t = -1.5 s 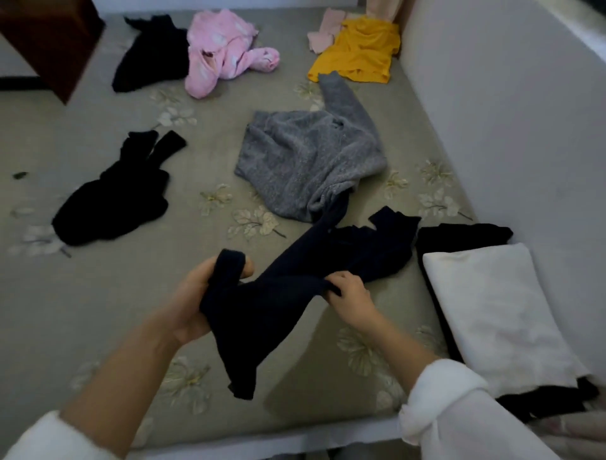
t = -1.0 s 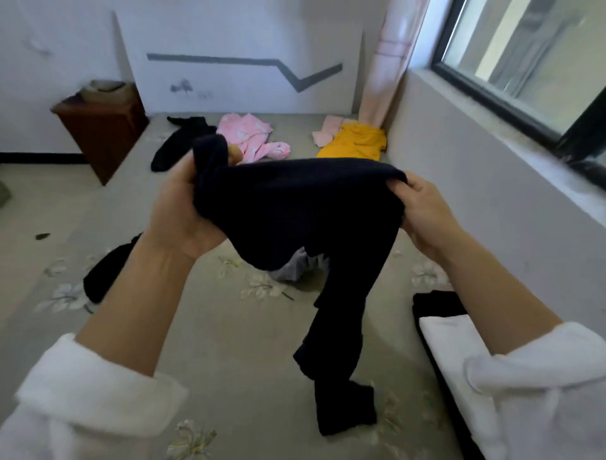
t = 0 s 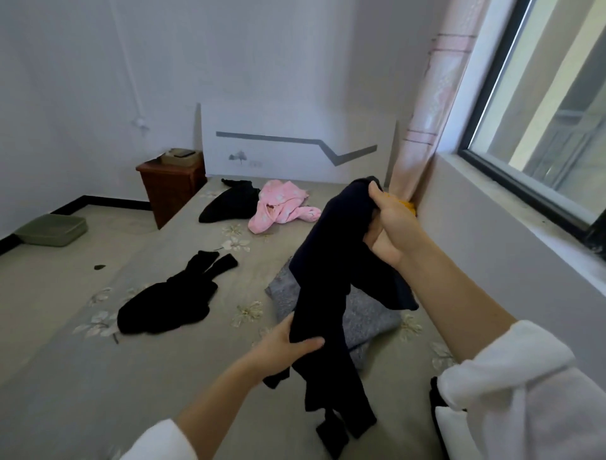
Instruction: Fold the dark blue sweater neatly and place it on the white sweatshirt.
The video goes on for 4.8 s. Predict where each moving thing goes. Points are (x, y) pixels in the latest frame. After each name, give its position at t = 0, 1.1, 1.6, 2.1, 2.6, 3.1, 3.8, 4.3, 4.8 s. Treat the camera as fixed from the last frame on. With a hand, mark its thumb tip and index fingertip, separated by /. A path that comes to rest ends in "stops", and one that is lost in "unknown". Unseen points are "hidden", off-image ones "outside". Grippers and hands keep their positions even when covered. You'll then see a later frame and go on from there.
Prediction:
dark blue sweater: (327, 280) (280, 335) (312, 341) (318, 323) (310, 334) (305, 260) (213, 370) (173, 315) (155, 335)
left hand: (321, 337)/(319, 320) (269, 257)/(273, 253) (311, 309)/(313, 299) (269, 272)/(269, 271) (196, 236)/(203, 241) (183, 209)/(197, 190) (66, 269)/(86, 276) (56, 231)/(85, 228) (46, 338)/(67, 340)
right hand: (367, 184)/(351, 187) (310, 283)/(297, 269) (308, 236)/(301, 247) (383, 280)/(378, 264) (450, 268)/(443, 268) (448, 248)/(433, 240) (379, 277)/(360, 281) (296, 251)/(293, 241) (268, 343)/(255, 343)

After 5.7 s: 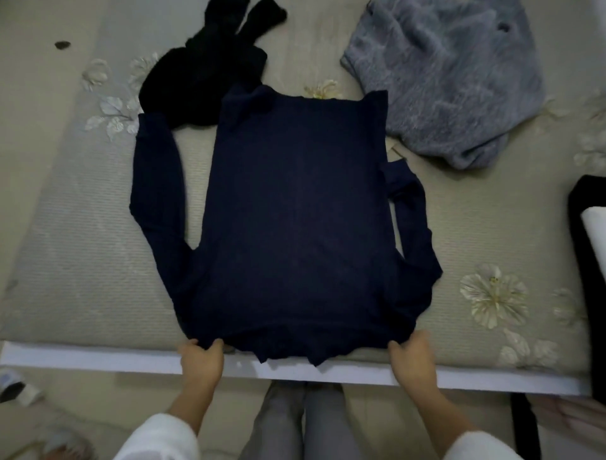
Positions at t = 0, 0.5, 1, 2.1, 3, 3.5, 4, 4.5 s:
dark blue sweater: (295, 228) (295, 224) (298, 226) (301, 169) (301, 211) (333, 236) (342, 236) (383, 234)
left hand: (219, 343)/(198, 338) (260, 343)/(252, 344) (265, 272)/(239, 253) (210, 72)/(209, 73) (379, 250)/(376, 225) (424, 334)/(418, 308) (466, 320)/(474, 286) (469, 327)/(493, 304)
right hand: (394, 346)/(401, 340) (335, 349)/(339, 347) (382, 268)/(404, 260) (390, 95)/(390, 93) (428, 205)/(434, 211) (558, 250)/(554, 254) (538, 268)/(532, 275) (602, 260)/outside

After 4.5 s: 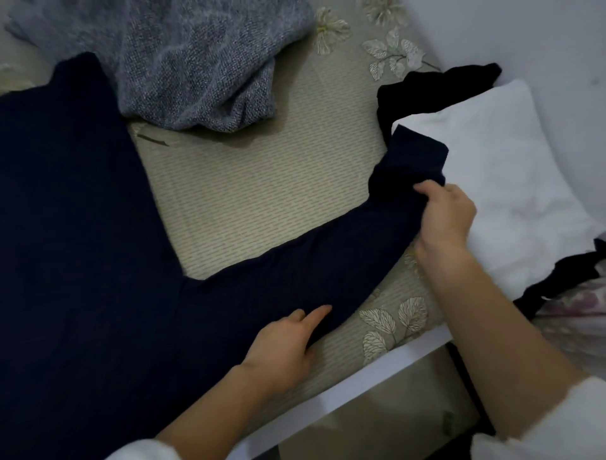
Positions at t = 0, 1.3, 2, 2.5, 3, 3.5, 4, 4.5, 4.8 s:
dark blue sweater: (109, 285) outside (1, 321) outside outside outside outside outside outside
left hand: (314, 337)/(331, 292) outside outside outside outside outside outside unknown
right hand: (412, 186)/(427, 195) (145, 340)/(149, 330) (22, 345)/(48, 288) outside outside outside outside outside outside

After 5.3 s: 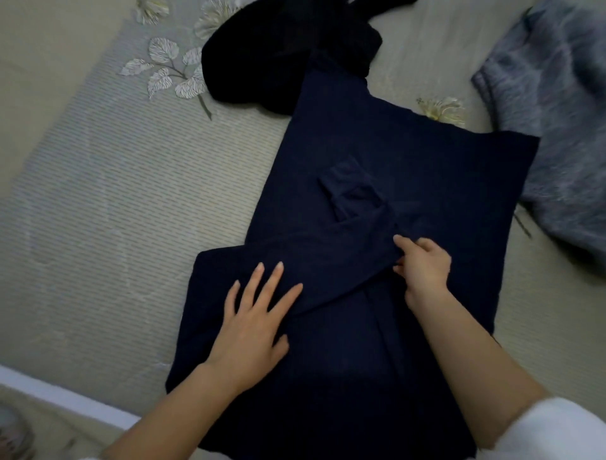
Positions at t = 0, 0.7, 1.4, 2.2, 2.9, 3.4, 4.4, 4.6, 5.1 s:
dark blue sweater: (350, 275) (366, 276) (371, 296) (371, 306) (361, 389) (380, 341) (368, 286) (356, 282) (349, 279)
left hand: (288, 330)/(299, 276) (292, 356)/(318, 314) (295, 349)/(289, 298) outside/(270, 430) outside (277, 316)/(325, 317) (258, 241)/(249, 238) (292, 273)/(274, 248) (461, 449)/(447, 382)
right hand: (395, 233)/(400, 239) (467, 244)/(478, 240) (376, 363)/(389, 314) outside/(393, 450) outside (480, 351)/(458, 352) (478, 321)/(482, 335) (480, 320)/(488, 323) (480, 299)/(484, 297)

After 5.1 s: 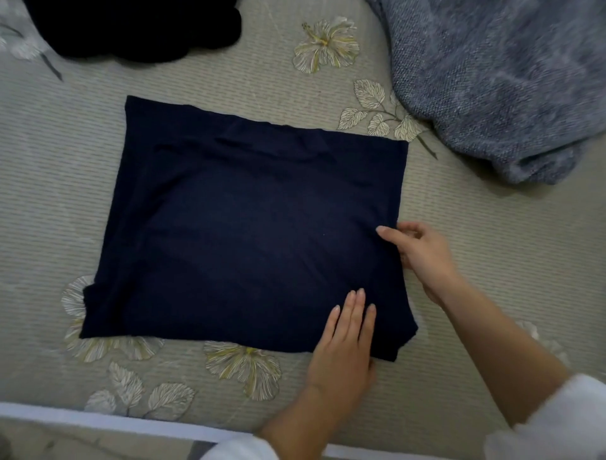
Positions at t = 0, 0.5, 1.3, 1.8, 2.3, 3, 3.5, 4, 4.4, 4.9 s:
dark blue sweater: (256, 232) (255, 229) (184, 241) (195, 222) (137, 282) (143, 282) (153, 277) (141, 289) (289, 358) outside
left hand: (375, 374)/(362, 316) (335, 328)/(354, 297) (117, 333)/(120, 339) (108, 301)/(109, 291) outside outside (38, 298)/outside outside (104, 322)/(95, 291) outside
right hand: (377, 227)/(390, 226) (360, 223)/(364, 214) (112, 199)/(125, 143) (232, 222)/(246, 234) (186, 266)/(180, 282) (189, 154)/(211, 134) (177, 214)/(195, 169) (207, 239)/(199, 234) (486, 434)/(492, 417) outside

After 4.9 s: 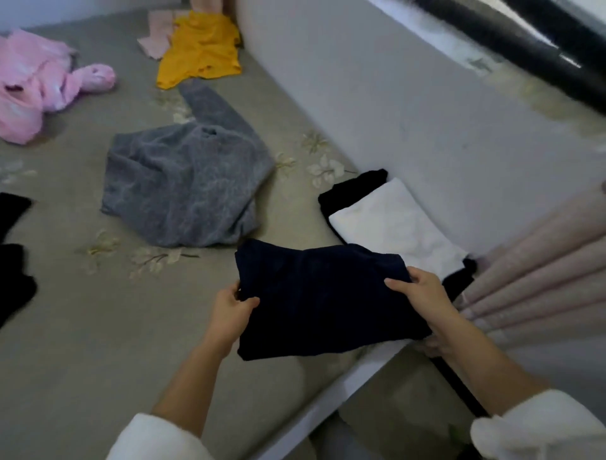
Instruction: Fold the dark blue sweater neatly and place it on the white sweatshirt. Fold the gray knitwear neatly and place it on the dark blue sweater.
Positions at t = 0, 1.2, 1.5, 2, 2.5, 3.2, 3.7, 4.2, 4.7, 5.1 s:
dark blue sweater: (327, 299) (386, 223) stops
gray knitwear: (189, 175) (189, 175) (189, 175) (189, 175) (189, 175) (220, 225) (227, 217) (168, 250) (40, 235) (61, 208)
left hand: (256, 297)/(256, 278) (384, 224)/(377, 207) (376, 236)/(366, 213) (284, 256)/(274, 246) (215, 263)/(196, 251) (240, 289)/(243, 295) (172, 202)/(182, 221) unknown
right hand: (384, 279)/(384, 275) (414, 254)/(434, 240) (405, 270)/(418, 258) (334, 250)/(331, 237) (259, 241)/(258, 226) (281, 280)/(278, 280) (261, 172)/(276, 179) (146, 12)/outside (170, 243)/(130, 192) outside

